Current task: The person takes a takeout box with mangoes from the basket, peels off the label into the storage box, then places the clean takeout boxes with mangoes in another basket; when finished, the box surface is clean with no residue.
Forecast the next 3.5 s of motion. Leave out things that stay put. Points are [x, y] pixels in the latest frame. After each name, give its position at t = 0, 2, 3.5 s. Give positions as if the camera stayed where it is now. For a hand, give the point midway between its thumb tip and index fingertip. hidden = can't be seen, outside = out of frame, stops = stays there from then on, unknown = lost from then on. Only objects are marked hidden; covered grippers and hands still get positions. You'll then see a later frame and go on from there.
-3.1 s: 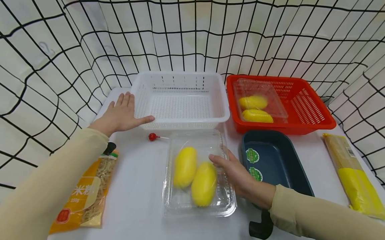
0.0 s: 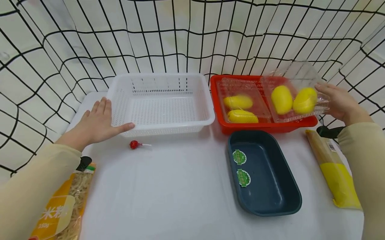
clear takeout box with two mangoes: [294, 93] [279, 98] hidden
right hand: [305, 84] [292, 86] unknown

